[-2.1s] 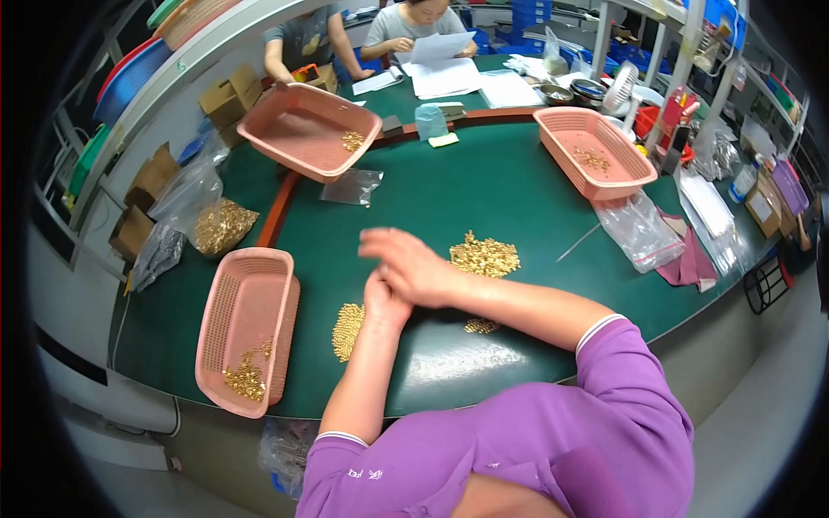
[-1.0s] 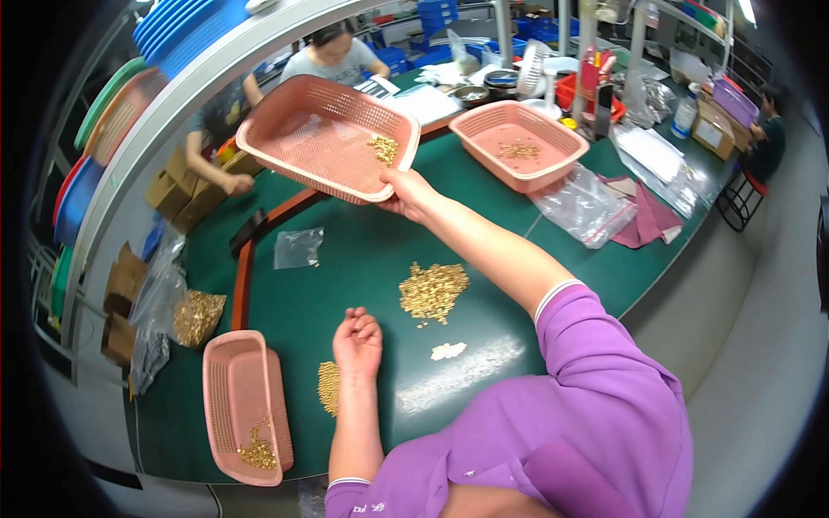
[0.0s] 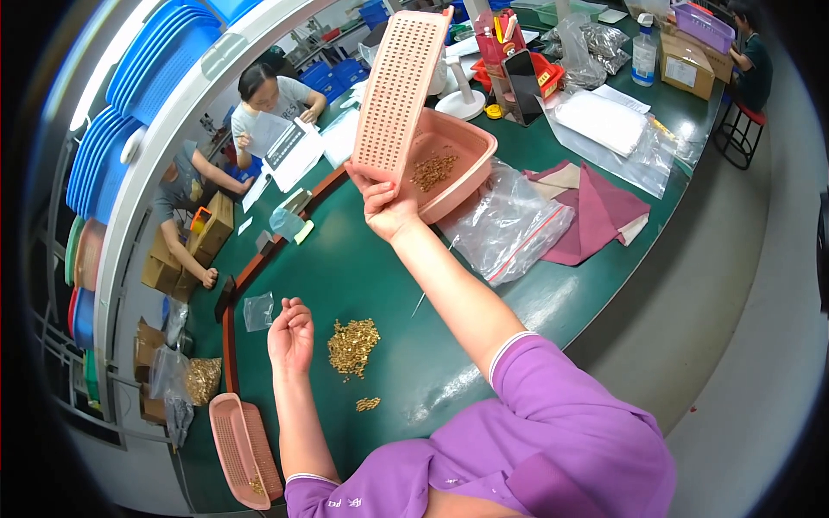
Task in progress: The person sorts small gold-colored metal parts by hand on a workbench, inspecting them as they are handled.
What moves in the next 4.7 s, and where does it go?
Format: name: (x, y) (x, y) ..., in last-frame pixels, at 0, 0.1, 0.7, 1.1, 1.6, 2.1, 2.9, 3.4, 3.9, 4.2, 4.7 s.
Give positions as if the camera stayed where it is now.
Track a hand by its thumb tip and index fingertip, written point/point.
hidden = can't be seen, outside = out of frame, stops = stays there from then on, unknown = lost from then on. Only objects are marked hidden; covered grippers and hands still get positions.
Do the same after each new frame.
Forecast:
pink perforated plastic basket: (400, 97) (405, 97) (303, 124) (270, 152) (299, 144) (267, 209) (237, 259) hidden hidden hidden hidden
small cluster of gold parts: (368, 404) (368, 404) (368, 404) (368, 404) (368, 404) (368, 404) (368, 404) (368, 404) (373, 397) (362, 407) (347, 419)
left hand: (286, 305)/(283, 298) (295, 294)/(292, 286) (339, 224)/(351, 204) (378, 179)/(383, 171) (451, 176)/(447, 162) (374, 296)/(364, 264) (342, 433)/(326, 418) (349, 438)/(346, 436) (268, 486)/(261, 478) (252, 513)/outside (267, 493)/(253, 488)
right hand: (390, 158)/(354, 160) (387, 162)/(353, 160) (328, 208)/(317, 216) (312, 216)/(306, 225) (334, 204)/(322, 213) (319, 235)/(314, 242) (253, 258)/(252, 252) (214, 272)/(225, 269) (357, 393)/(352, 378) (320, 405)/(313, 389) (285, 373)/(286, 368)

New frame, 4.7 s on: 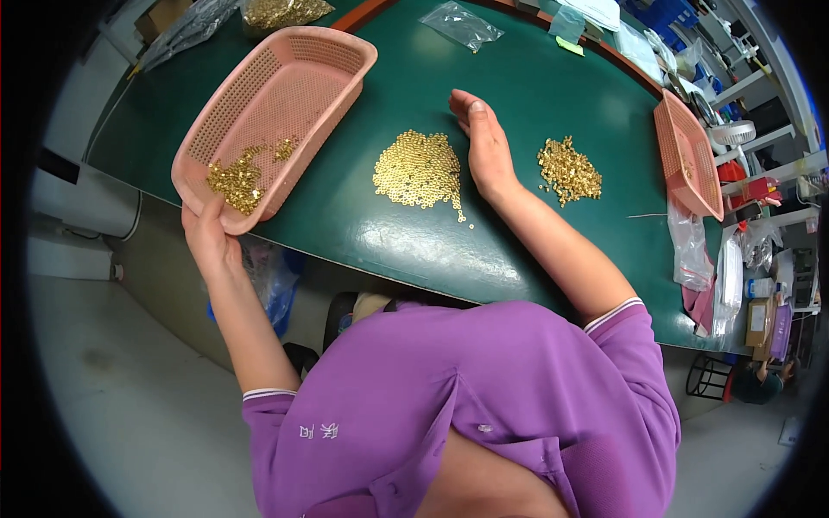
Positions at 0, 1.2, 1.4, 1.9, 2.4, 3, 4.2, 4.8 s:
pink perforated plastic basket: (273, 127) (241, 326) (278, 320) (338, 299) (334, 293) hidden (222, 205) (295, 118)
flat patch of small gold parts: (417, 170) (415, 171) (414, 173) (387, 178) (387, 169) (337, 218) hidden hidden
left hand: (216, 196)/(200, 175) (203, 394)/(187, 364) (225, 372)/(207, 334) (260, 320)/(252, 268) (255, 318)/(246, 266) unknown
right hand: (473, 103)/(451, 95) (464, 136)/(432, 133) (460, 141)/(430, 138) (360, 212)/(342, 209) (407, 117)/(399, 106) (343, 223)/(326, 183) (631, 149)/(628, 125) (601, 208)/(599, 191)

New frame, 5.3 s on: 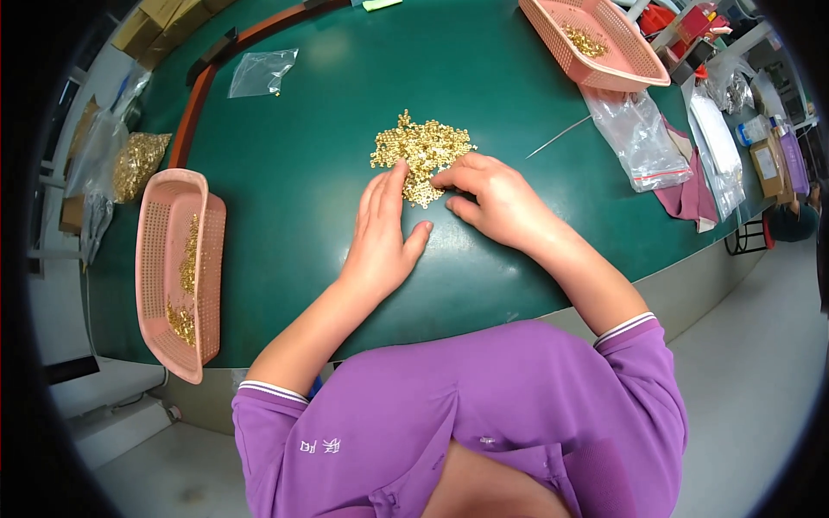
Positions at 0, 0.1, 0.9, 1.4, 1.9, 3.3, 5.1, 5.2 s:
left hand: (423, 229)/(399, 162) (425, 239)/(413, 175) (413, 251)/(403, 178) (410, 247)/(397, 171) (410, 249)/(423, 187) (399, 236)/(400, 222) (394, 231)/(395, 222) (395, 235)/(403, 222)
right hand: (454, 201)/(439, 180) (461, 202)/(446, 183) (466, 213)/(449, 199) (468, 206)/(455, 192) (466, 211)/(453, 198) (458, 211)/(459, 201) (443, 208)/(442, 205) (476, 165)/(465, 169)

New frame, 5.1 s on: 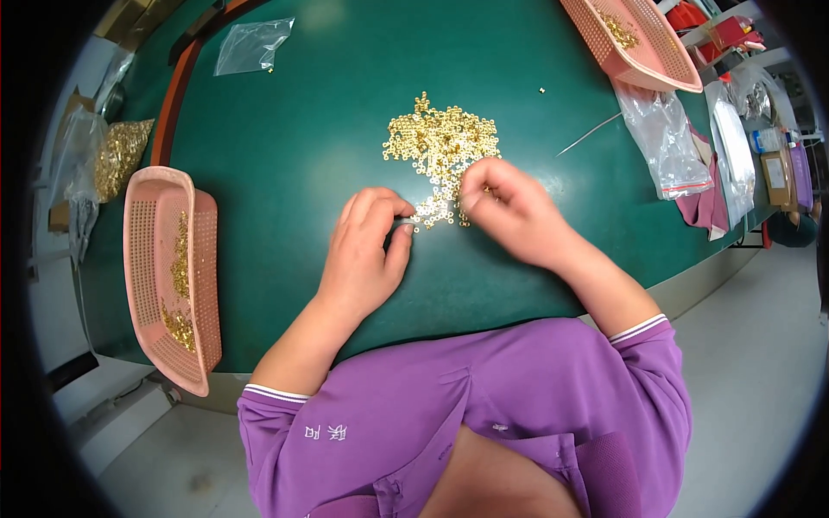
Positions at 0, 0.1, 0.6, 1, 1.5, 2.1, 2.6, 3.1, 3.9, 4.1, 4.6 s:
left hand: (408, 228)/(410, 219) (409, 233)/(418, 220) (418, 242)/(424, 209) (420, 242)/(429, 217) (416, 239)/(431, 215) (405, 226)/(420, 186) (410, 232)/(429, 179) (413, 232)/(428, 179) (408, 230)/(404, 162) (402, 228)/(400, 162) (402, 228)/(414, 164)
right hand: (465, 207)/(463, 204) (506, 164)/(493, 168) (465, 234)/(460, 223) (467, 215)/(468, 211) (477, 225)/(466, 215) (489, 173)/(479, 176) (475, 212)/(467, 203) (479, 200)/(472, 191) (464, 216)/(448, 204) (464, 212)/(461, 204) (485, 174)/(471, 174)

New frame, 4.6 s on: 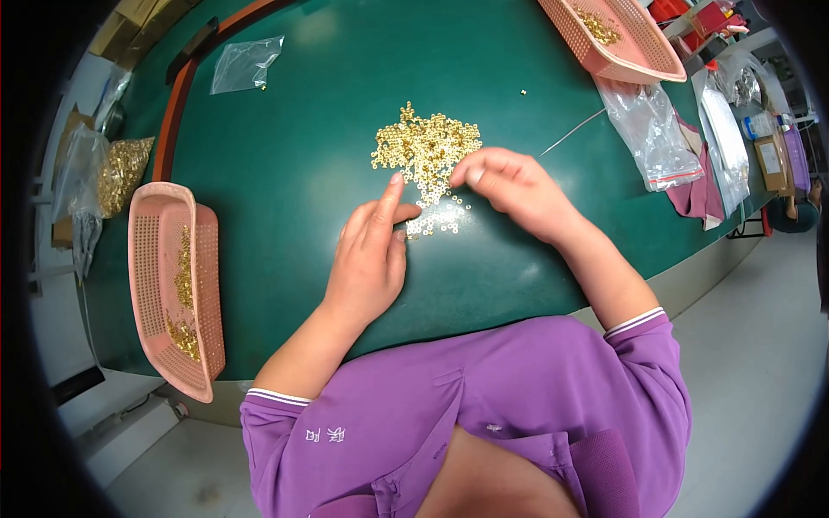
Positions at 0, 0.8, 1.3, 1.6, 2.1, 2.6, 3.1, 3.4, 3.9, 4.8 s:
left hand: (394, 234)/(401, 171) (397, 231)/(385, 170) (390, 230)/(375, 164) (391, 231)/(391, 168) (407, 240)/(405, 232) (410, 244)/(409, 235) (412, 247)/(423, 234) (396, 230)/(406, 181) (399, 231)/(401, 170) (385, 203)/(367, 151)
right hand: (470, 177)/(457, 178) (450, 216)/(437, 206) (435, 205)/(437, 197) (444, 190)/(449, 188) (448, 239)/(433, 235) (444, 225)/(437, 218) (451, 233)/(443, 227) (453, 212)/(444, 203) (460, 206)/(452, 199) (479, 200)/(470, 192)

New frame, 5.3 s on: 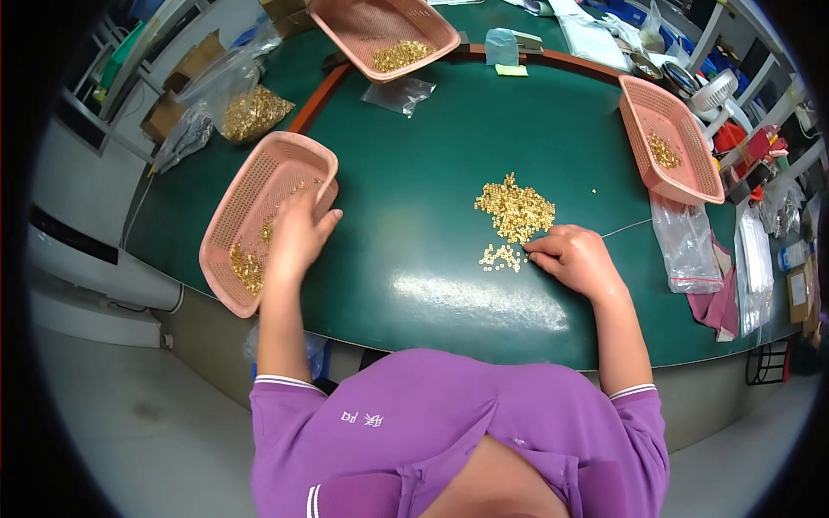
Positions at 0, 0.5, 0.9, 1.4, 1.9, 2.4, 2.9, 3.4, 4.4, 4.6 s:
pink perforated plastic basket: (267, 223) (337, 140) (326, 127) (326, 124) (326, 124) (326, 124) (327, 120) (310, 107) (316, 104) (316, 104)
left hand: (323, 200)/(315, 189) (404, 119)/(399, 118) (390, 98)/(389, 89) (408, 126)/(407, 105) (410, 112)/(412, 96) (405, 110)/(417, 90) (342, 139)/(342, 129) (321, 127)/(323, 120) (375, 117)/(382, 103) (374, 114)/(379, 102)
right hand: (536, 258)/(532, 249) (530, 257)/(526, 248) (528, 259)/(523, 250) (522, 260)/(517, 251) (522, 261)/(518, 254) (521, 263)/(520, 256) (520, 263)/(515, 255) (535, 245)/(532, 239) stops

